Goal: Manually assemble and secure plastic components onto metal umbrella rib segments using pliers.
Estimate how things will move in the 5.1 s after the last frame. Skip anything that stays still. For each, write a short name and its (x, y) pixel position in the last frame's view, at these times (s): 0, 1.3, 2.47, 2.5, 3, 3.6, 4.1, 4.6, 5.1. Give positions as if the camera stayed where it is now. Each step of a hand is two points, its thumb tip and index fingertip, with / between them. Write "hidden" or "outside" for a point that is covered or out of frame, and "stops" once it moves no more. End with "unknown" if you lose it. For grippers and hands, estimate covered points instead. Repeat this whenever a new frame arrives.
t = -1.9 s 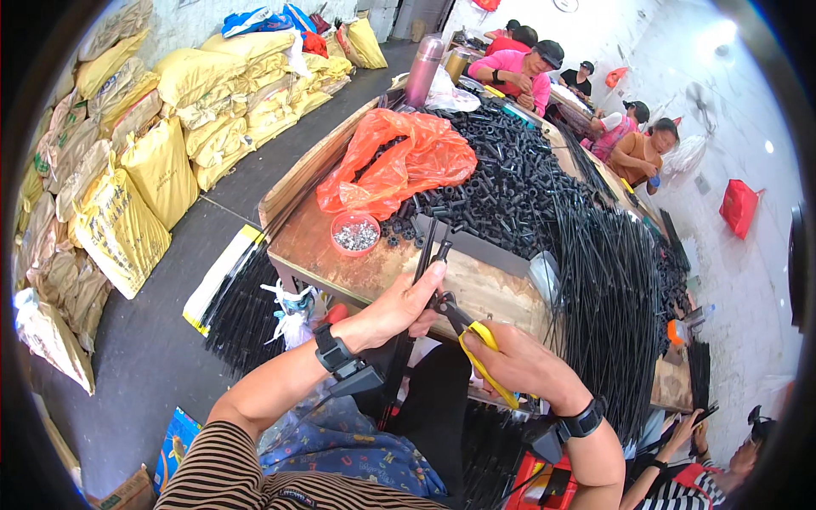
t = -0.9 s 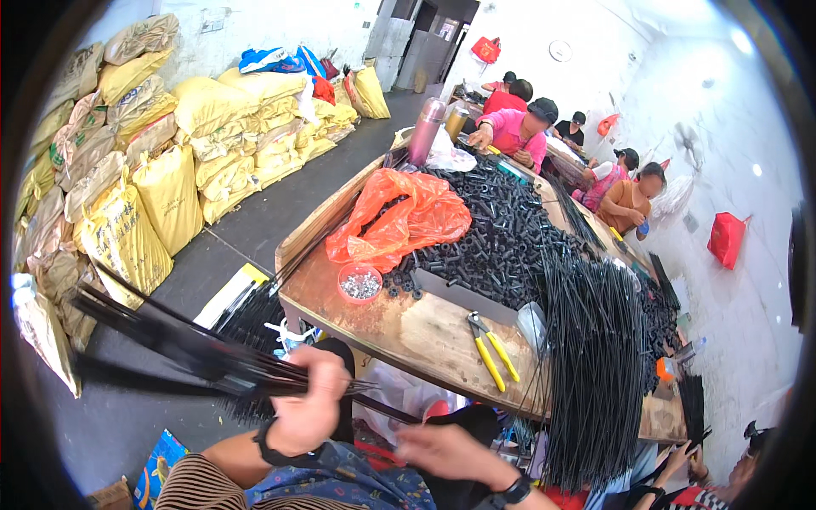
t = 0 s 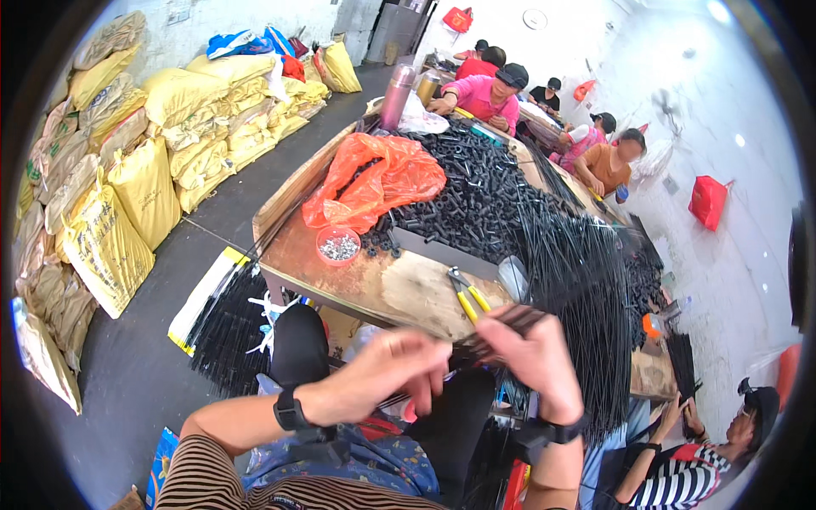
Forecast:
bundle of black umbrella ribs: (491, 339) (434, 337) (437, 332) (438, 331) (440, 330) (441, 336) (437, 320) (432, 337) (435, 384)
left hand: (440, 349)/(447, 371) (468, 284)/(475, 273) (467, 266)/(470, 249) (468, 265)/(471, 249) (463, 254)/(469, 257) (462, 261)/(470, 264) (472, 260)/(468, 251) (470, 264)/(474, 260) (410, 273)/(425, 275)
right hand: (482, 323)/(480, 328) (474, 286)/(472, 275) (488, 266)/(468, 262) (488, 267)/(467, 262) (491, 273)/(472, 262) (495, 270)/(471, 266) (477, 266)/(469, 260) (487, 265)/(476, 255) (587, 298)/(568, 296)

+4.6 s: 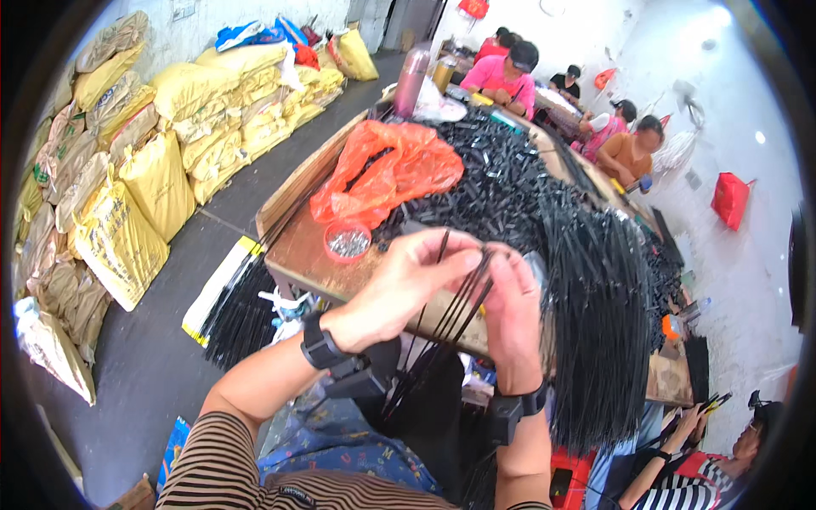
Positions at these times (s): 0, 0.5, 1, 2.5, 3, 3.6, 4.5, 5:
bundle of black umbrella ribs: (435, 334) (436, 386) (402, 400) (435, 341) (439, 339) (432, 330) (435, 338) (428, 332)
left hand: (475, 257)/(480, 251) (408, 268)/(426, 268) (256, 376)/(257, 392) (466, 271)/(480, 253) (472, 270)/(470, 233) (478, 270)/(470, 238) (470, 260)/(471, 237) (480, 252)/(486, 242)
right hand: (495, 257)/(484, 245) (603, 297)/(582, 294) (647, 392)/(642, 394) (502, 253)/(481, 251) (504, 252)/(485, 252) (479, 278)/(479, 256) (504, 269)/(486, 259) (490, 267)/(475, 258)

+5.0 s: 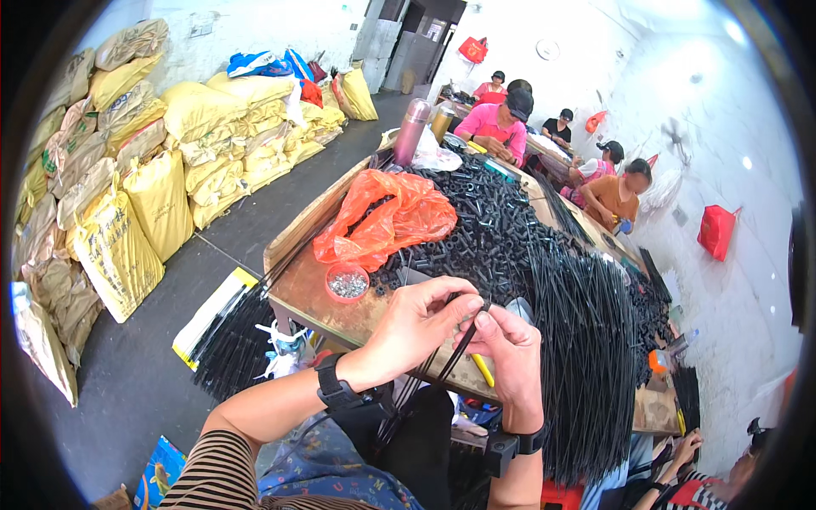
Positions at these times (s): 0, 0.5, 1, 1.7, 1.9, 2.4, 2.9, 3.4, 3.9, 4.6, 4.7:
bundle of black umbrella ribs: (423, 374) (418, 362) (392, 375) (406, 379) (419, 376) (426, 376) (428, 372) (438, 376) (449, 377) stops
left hand: (473, 303)/(478, 294) (459, 297)/(466, 293) (426, 303)/(432, 298) (454, 306)/(469, 306) (465, 302)/(477, 311) (466, 290)/(474, 306) (469, 291)/(478, 300) (489, 296)/(491, 293) (499, 303)/(507, 295) (487, 313)/(501, 295) (488, 312)/(500, 295)
right hand: (481, 316)/(468, 308) (457, 315)/(448, 320) (400, 309)/(399, 297) (475, 336)/(465, 318) (484, 329)/(479, 304) (470, 328)/(469, 302) (472, 323)/(470, 297) (476, 327)/(483, 300) (492, 318)/(486, 318) (518, 304)/(499, 314) (516, 305)/(499, 317)

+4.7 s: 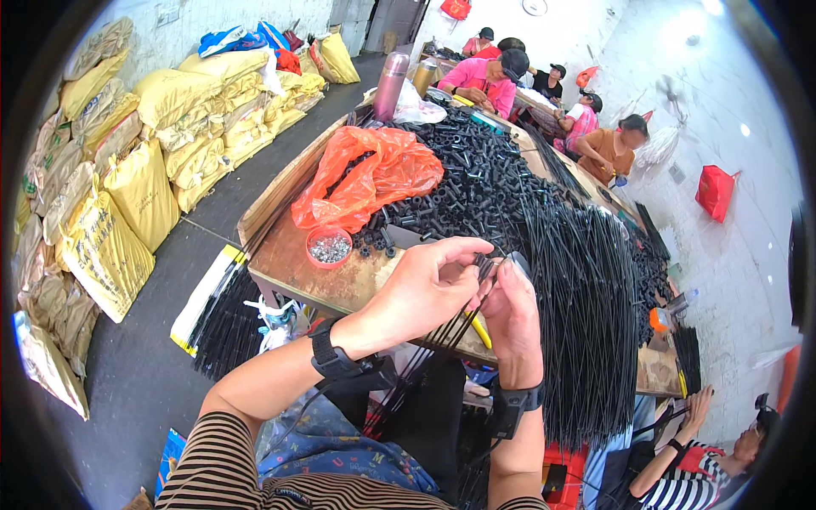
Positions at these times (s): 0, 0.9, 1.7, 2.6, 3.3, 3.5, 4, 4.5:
bundle of black umbrella ribs: (433, 344) (445, 347) (435, 340) (415, 343) (413, 338) (413, 340) (408, 342) (404, 343)
left hand: (476, 270)/(489, 250) (403, 235)/(403, 232) (401, 254)/(404, 244) (442, 254)/(453, 233) (440, 260)/(451, 241) (437, 262)/(451, 242) (438, 262)/(444, 249) (429, 251)/(442, 242)
right hand: (507, 261)/(488, 275) (526, 263)/(517, 278) (504, 266)/(495, 282) (440, 280)/(442, 276) (439, 279)/(438, 272) (437, 277)/(437, 270) (426, 279)/(427, 271) (430, 291)/(424, 285)

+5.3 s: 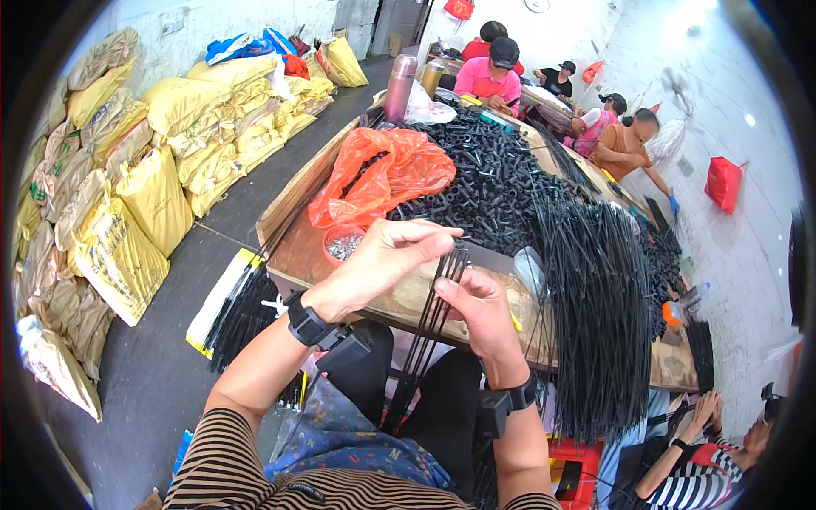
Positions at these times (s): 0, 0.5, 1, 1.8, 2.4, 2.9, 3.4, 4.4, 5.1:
yellow-handled pliers: (502, 306) (502, 306) (502, 306) (502, 306) (502, 306) (502, 306) (502, 306) (486, 292) (497, 291)
bundle of black umbrella ribs: (425, 338) (416, 337) (412, 335) (405, 336) (409, 338) (411, 334) (420, 333) (422, 330) (422, 326)
small black plastic rib hub: (450, 241) (448, 240) (443, 233) (441, 226) (451, 230) (454, 230) (466, 231) hidden hidden
left hand: (449, 250)/(458, 231) (451, 254)/(461, 232) (449, 245)/(459, 225) (446, 245)/(458, 216) (453, 241)/(457, 217) (452, 243)/(455, 210) (463, 246)/(462, 216) (463, 223)/(488, 227) (468, 226)/(484, 225)
right hand: (440, 284)/(436, 285) (443, 284)/(435, 284) (430, 280)/(445, 296) (432, 278)/(434, 281) (464, 232)/(467, 234) (462, 254)/(467, 241) (483, 237)/(484, 239) (486, 304)/(497, 288) (491, 301)/(491, 288)

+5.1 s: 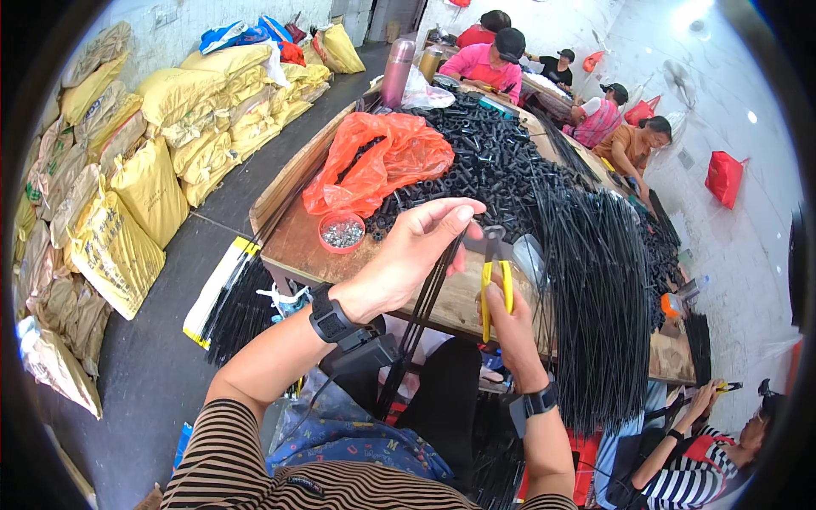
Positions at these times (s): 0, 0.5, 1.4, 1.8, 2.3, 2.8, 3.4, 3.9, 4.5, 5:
yellow-handled pliers: (496, 279) (507, 270) (509, 276) (515, 273) (521, 276) (518, 275) (478, 305) (503, 284) (497, 281) (488, 293)
left hand: (467, 211)/(484, 211) (463, 209)/(486, 219) (474, 217)/(495, 229) (472, 216)/(496, 230) (480, 223)/(500, 234) (478, 222)/(492, 236) (469, 216)/(487, 239) (458, 218)/(471, 232) stops
right hand: (490, 289)/(489, 275) (508, 294)/(510, 262) (509, 295)/(508, 265) (517, 295)/(514, 265) (524, 294)/(519, 258) (521, 295)/(516, 263) (445, 345)/(463, 317) (505, 323)/(528, 274) (504, 315)/(526, 270) (480, 342)/(483, 303)

